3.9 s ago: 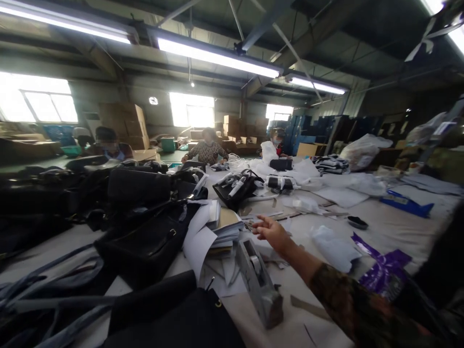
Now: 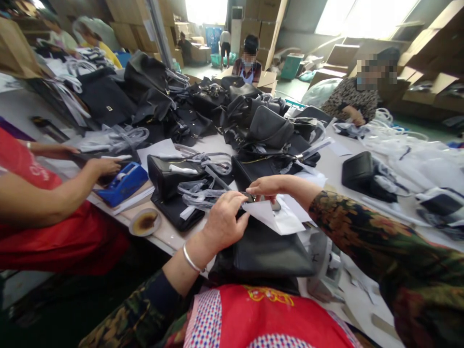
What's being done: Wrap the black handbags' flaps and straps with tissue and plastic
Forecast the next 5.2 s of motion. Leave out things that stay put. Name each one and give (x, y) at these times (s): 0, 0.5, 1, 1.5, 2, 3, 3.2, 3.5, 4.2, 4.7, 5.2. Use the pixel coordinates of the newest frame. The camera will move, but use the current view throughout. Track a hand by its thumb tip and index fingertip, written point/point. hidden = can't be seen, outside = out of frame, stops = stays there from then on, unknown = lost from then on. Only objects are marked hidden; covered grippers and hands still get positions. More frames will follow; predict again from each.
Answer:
black handbag with buckle flap: (270, 242) (262, 238) (261, 235) (261, 231) (261, 228) (260, 236) stops
large translucent tissue sheet: hidden (257, 219) (262, 208) (264, 191) (260, 186) (255, 196) (260, 192) (260, 205) (240, 195) (251, 200) (249, 200)
left hand: (242, 212)/(246, 200) (239, 223)/(247, 219) (235, 223)/(243, 222) (242, 182)/(240, 187) (244, 177)/(244, 181) (239, 194)/(243, 185) (236, 204)/(238, 204) (236, 211)/(236, 214) (234, 199)/(232, 187) (233, 201)/(232, 189) (238, 201)/(238, 192)
right hand: (246, 195)/(248, 199) (274, 217)/(252, 199) (259, 186)/(259, 193) (256, 180)/(256, 186) (257, 181)/(257, 187) (250, 194)/(253, 198) (257, 175)/(261, 180) (264, 162)/(267, 165) (242, 204)/(240, 204) (242, 198)/(251, 201) (245, 199)/(254, 201)

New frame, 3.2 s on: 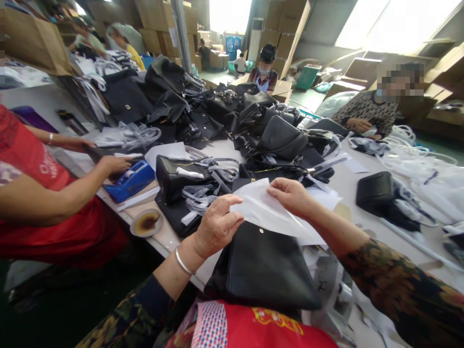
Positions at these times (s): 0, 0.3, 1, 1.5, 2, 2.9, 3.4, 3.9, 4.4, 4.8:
large translucent tissue sheet: (270, 209) (268, 222) (248, 208) (259, 215) (256, 216) (269, 227) stops
white paper sheet: (323, 197) (323, 197) (323, 197) (323, 197) (323, 197) (295, 191) (328, 186) (320, 203) (327, 204) (314, 202)
left hand: (242, 218)/(244, 219) (242, 226)/(241, 228) (240, 211)/(239, 199) (239, 213)/(240, 201) (245, 214)/(246, 205) (250, 249)/(248, 238) (262, 209)/(259, 201) (257, 225)/(254, 215) (255, 223)/(261, 211) (256, 222)/(261, 211)
right hand: (267, 189)/(271, 194) (276, 175)/(279, 179) (248, 218)/(246, 218) (249, 212)/(259, 216) (252, 214)/(261, 217) (293, 182)/(294, 182) (312, 190)/(299, 177) (299, 205)/(294, 205) (366, 231)/(353, 226) (319, 250)/(322, 249)

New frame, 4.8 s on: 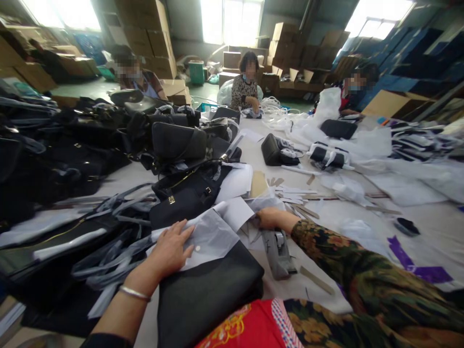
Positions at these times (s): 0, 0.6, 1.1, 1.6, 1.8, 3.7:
large translucent tissue sheet: (207, 238) (209, 239) (208, 246) (208, 248) (210, 251) (200, 270)
left hand: (190, 245)/(193, 227) (192, 250)/(193, 231) (184, 251)/(180, 237) (185, 264)/(179, 246) (185, 265)/(182, 235) (192, 314)/(187, 299)
right hand: (256, 222)/(257, 219) (237, 198)/(241, 200) (195, 230)/(187, 232) (189, 230)/(183, 235) (188, 231)/(184, 235) (201, 253)/(197, 254)

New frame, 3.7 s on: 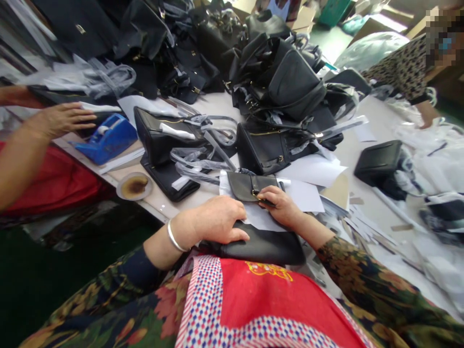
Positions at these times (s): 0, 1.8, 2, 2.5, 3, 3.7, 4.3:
black handbag with buckle flap: (262, 227) (257, 220) (246, 216) (255, 220) (257, 225) (256, 225) (258, 222)
large translucent tissue sheet: (260, 215) (269, 221) (257, 220) (266, 215) (268, 220) (257, 216) (252, 213)
small folded tissue piece: hidden (251, 143) (222, 144) (220, 140) (230, 175) stops
left hand: (249, 238)/(245, 224) (252, 213)/(255, 204) (251, 212)/(252, 201) (251, 211)/(255, 200) (253, 209)/(259, 201) (247, 210)/(248, 193) (242, 201)/(227, 172)
right hand: (261, 203)/(257, 201) (251, 145)/(242, 142) (219, 151)/(218, 145) (222, 149)/(224, 145) (265, 205)/(247, 185) (256, 206)/(247, 195) (257, 199)/(254, 202)

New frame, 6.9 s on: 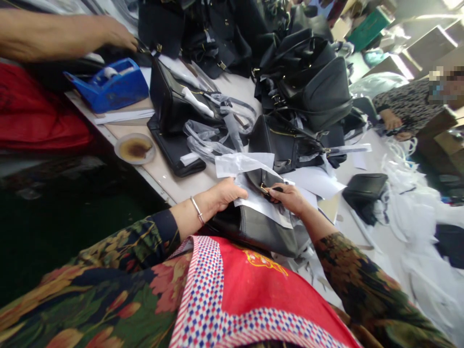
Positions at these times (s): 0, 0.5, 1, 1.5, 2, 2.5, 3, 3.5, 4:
black handbag with buckle flap: (262, 217) (263, 218) (269, 217) (270, 216) (271, 215) (270, 215) (267, 216) (270, 216) (272, 217)
large translucent tissue sheet: (261, 205) (263, 207) (262, 205) (263, 203) (268, 205) (266, 204) (261, 196) (270, 202) (275, 204)
left hand: (248, 199)/(253, 188) (249, 201)/(259, 193) (254, 198)/(261, 191) (260, 190)/(262, 191) (263, 189)/(269, 187) (258, 192)/(264, 188) (264, 178)/(268, 185) (260, 178)/(265, 182) (248, 172)/(256, 178)
right hand: (268, 191)/(266, 194) (271, 193)/(269, 196) (269, 199)/(263, 196) (271, 203)/(267, 191) (276, 196)/(269, 189) (276, 197)/(269, 193) (272, 203)/(266, 193) (279, 198)/(274, 193) (304, 193)/(298, 195)

